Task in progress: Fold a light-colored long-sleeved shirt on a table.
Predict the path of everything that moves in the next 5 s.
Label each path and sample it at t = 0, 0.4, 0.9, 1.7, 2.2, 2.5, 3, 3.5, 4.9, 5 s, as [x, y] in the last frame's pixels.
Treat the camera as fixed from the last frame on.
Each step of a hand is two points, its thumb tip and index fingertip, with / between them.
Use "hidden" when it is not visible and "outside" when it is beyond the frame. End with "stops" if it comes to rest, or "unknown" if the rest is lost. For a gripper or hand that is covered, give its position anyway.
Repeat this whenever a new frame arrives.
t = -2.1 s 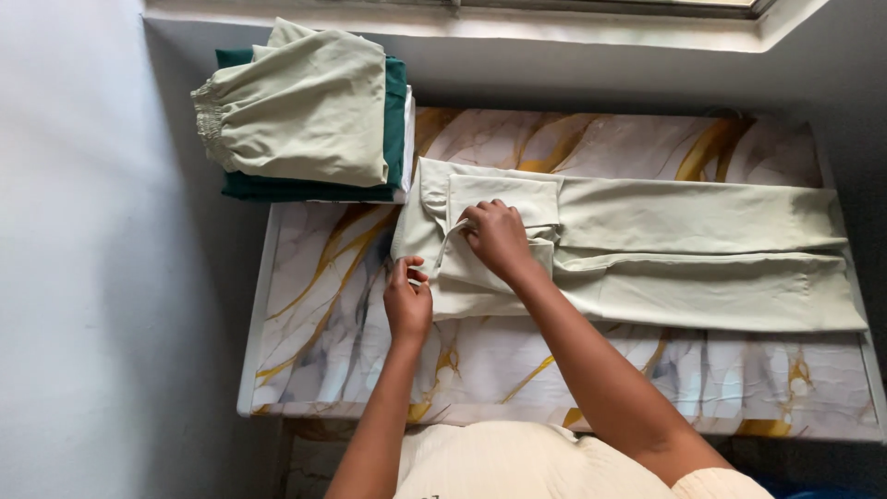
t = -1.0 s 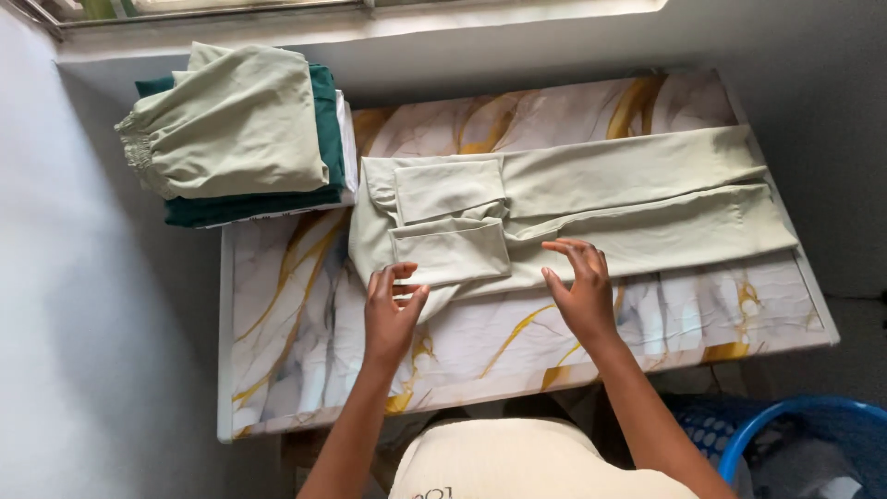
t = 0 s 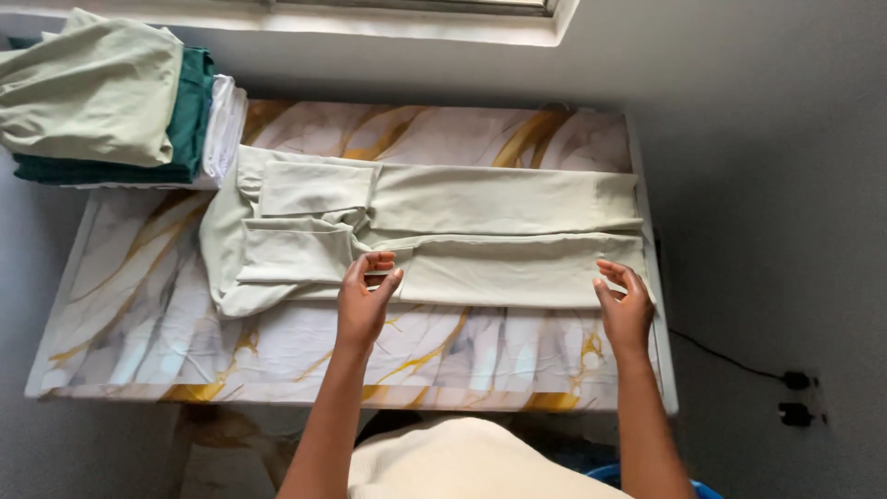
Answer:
pale green long-sleeved shirt: [416, 233] [416, 233] [416, 233] [422, 231] [423, 222] [418, 209] [390, 229] [395, 226] [402, 219] [401, 220]
left hand: [402, 272]/[393, 259] [403, 265]/[400, 252] [438, 248]/[432, 234] [497, 256]/[488, 221] [574, 267]/[571, 226] [572, 272]/[576, 233] [499, 231]/[522, 244] [528, 256]/[527, 259] [546, 266]/[542, 223] [545, 267]/[543, 224]
right hand: [596, 283]/[602, 265] [605, 285]/[611, 269] [630, 257]/[635, 243] [619, 224]/[639, 236] [625, 218]/[633, 221] [605, 200]/[620, 194] [535, 219]/[545, 202] [571, 215]/[585, 204] [570, 215]/[587, 196] [581, 228]/[596, 216]

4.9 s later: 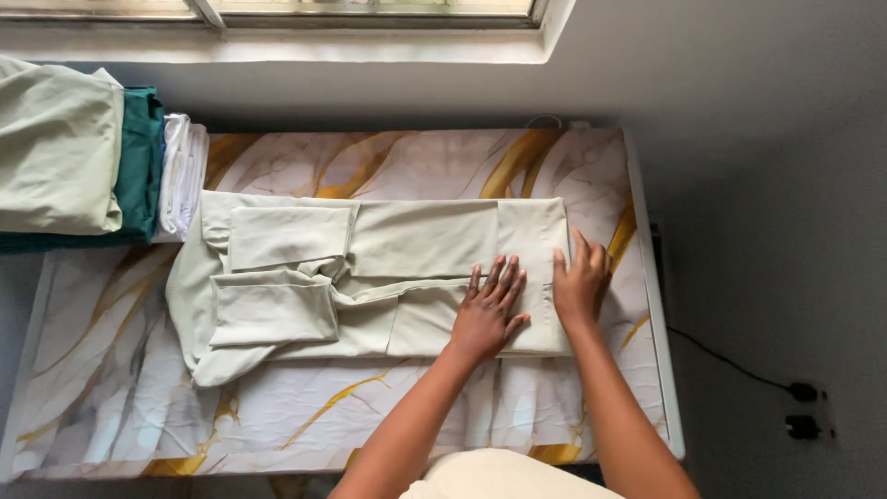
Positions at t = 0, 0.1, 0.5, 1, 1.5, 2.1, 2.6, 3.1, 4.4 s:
pale green long-sleeved shirt: [367, 280] [367, 281] [371, 288] [374, 276] [315, 278] [279, 283] [298, 286] [294, 283] [305, 261]
left hand: [529, 314]/[523, 267] [529, 316]/[524, 268] [517, 320]/[522, 273] [537, 288]/[526, 259] [425, 252]/[468, 247] [345, 277]/[382, 279] [361, 293]/[386, 291] [379, 329]/[378, 316] [379, 244]/[370, 213]
right hand: [553, 252]/[571, 231] [566, 265]/[582, 250] [548, 268]/[566, 272] [542, 260]/[555, 254] [457, 247]/[469, 228] [367, 270]/[371, 249] [362, 284]/[362, 264] [424, 313]/[417, 298] [378, 227]/[371, 199]

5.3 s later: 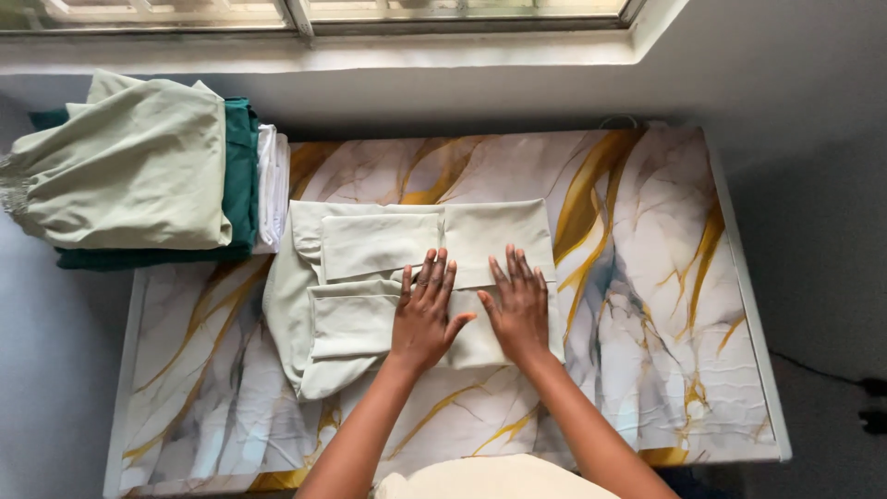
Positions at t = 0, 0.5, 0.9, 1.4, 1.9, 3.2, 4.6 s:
pale green long-sleeved shirt: [413, 291] [409, 292] [411, 292] [410, 286] [437, 292] [471, 294] [459, 311]
left hand: [474, 309]/[448, 258] [474, 310]/[460, 263] [477, 314]/[460, 264] [431, 293]/[421, 254] [467, 295]/[454, 257] [460, 372]/[458, 335] [446, 389]/[410, 344]
right hand: [479, 293]/[493, 256] [505, 304]/[520, 269] [532, 298]/[556, 268] [533, 254]/[553, 255] [565, 263]/[575, 260] [461, 278]/[465, 249] [456, 361]/[431, 329]

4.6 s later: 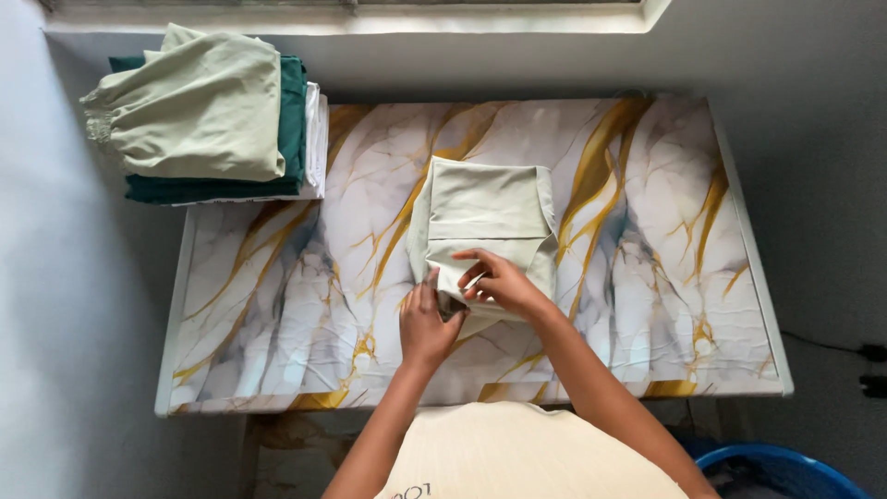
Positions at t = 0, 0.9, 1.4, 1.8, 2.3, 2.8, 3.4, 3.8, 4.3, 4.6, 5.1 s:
pale green long-sleeved shirt: [482, 241] [491, 250] [484, 242] [487, 233] [490, 234] [489, 234] [485, 238] [483, 234] [481, 239] [501, 223] [482, 235]
left hand: [469, 311]/[438, 268] [448, 299]/[441, 278] [457, 285]/[450, 284] [445, 270]/[439, 263] [449, 269]/[432, 269] [438, 286]/[427, 286] [483, 236]/[472, 221] [494, 223]/[495, 227] [494, 218]/[498, 231] [493, 140]/[475, 166] [461, 190]/[453, 185]
right hand: [478, 288]/[456, 259] [493, 292]/[486, 272] [500, 260]/[501, 250] [488, 276]/[486, 262] [476, 308]/[465, 284] [504, 263]/[508, 253] [565, 240]/[559, 247] [532, 218]/[531, 240] [516, 223]/[530, 216] [517, 198]/[524, 176] [497, 251]/[509, 198]

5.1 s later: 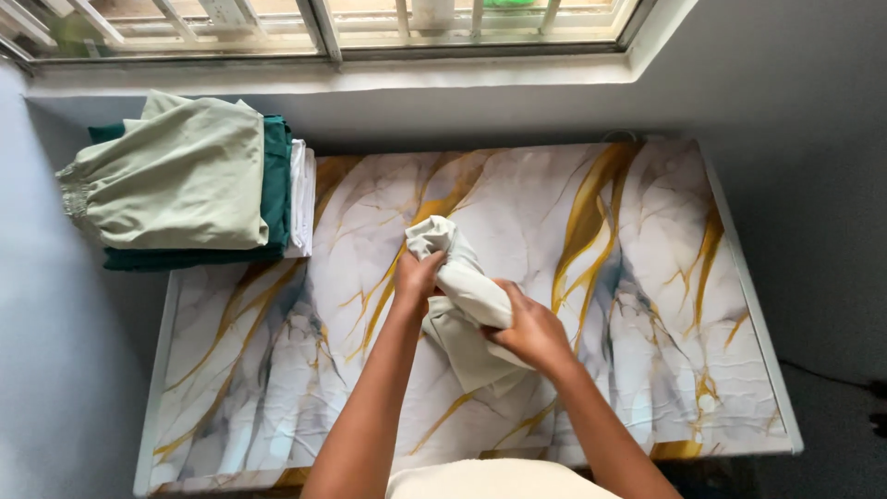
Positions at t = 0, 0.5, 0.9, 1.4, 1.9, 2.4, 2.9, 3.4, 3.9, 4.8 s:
pale green long-sleeved shirt: [468, 302] [460, 171] [480, 295] [477, 311] stops
left hand: [445, 252]/[438, 243] [424, 181]/[414, 172] [417, 331]/[413, 324] [390, 306]/[386, 300] [403, 266]/[401, 266] [398, 265]/[408, 258] [397, 265]/[408, 258] [397, 268]/[414, 259] [405, 275]/[422, 272] [391, 333]/[391, 332]
right hand: [483, 326]/[493, 270] [534, 213]/[525, 199] [522, 344]/[501, 322] [558, 309]/[568, 297] [537, 276]/[549, 268] [536, 273]/[552, 246] [556, 255]/[558, 250] [554, 247]/[543, 243] [536, 268]/[527, 266] [550, 301]/[556, 291]

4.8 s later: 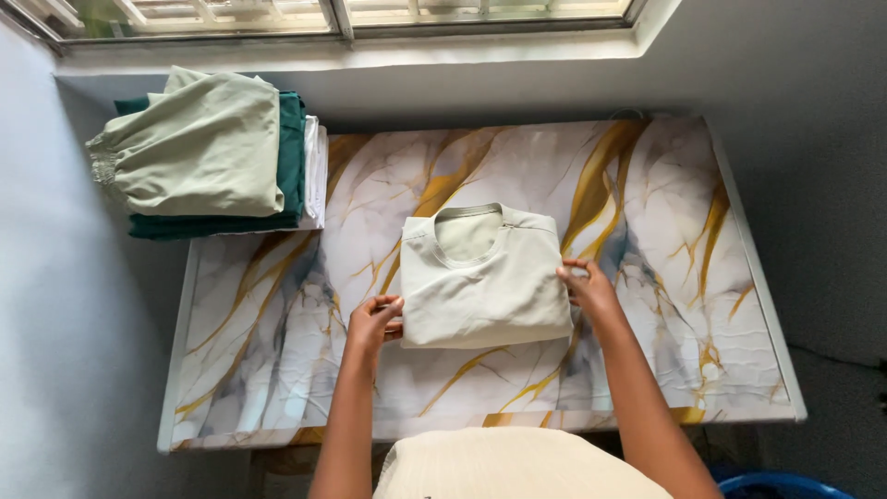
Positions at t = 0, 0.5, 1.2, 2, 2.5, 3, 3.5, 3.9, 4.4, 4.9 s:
pale green long-sleeved shirt: [484, 280] [485, 287] [471, 290] [478, 288] [479, 290] [476, 289] [480, 289] [478, 291] [483, 295] [482, 299]
left hand: [400, 300]/[400, 300] [409, 329]/[406, 324] [437, 301]/[434, 292] [404, 243]/[399, 247] [391, 249]/[404, 245] [393, 255]/[387, 245] [402, 253]/[407, 245] [403, 291]/[398, 292] [410, 310]/[416, 311] [419, 333]/[404, 321]
right hand: [557, 270]/[564, 263] [561, 322]/[557, 320] [504, 286]/[502, 261] [548, 249]/[556, 246] [539, 249]/[545, 249] [540, 258]/[550, 249] [537, 235]/[536, 232] [548, 276]/[559, 274] [554, 291]/[551, 293] [548, 329]/[564, 302]

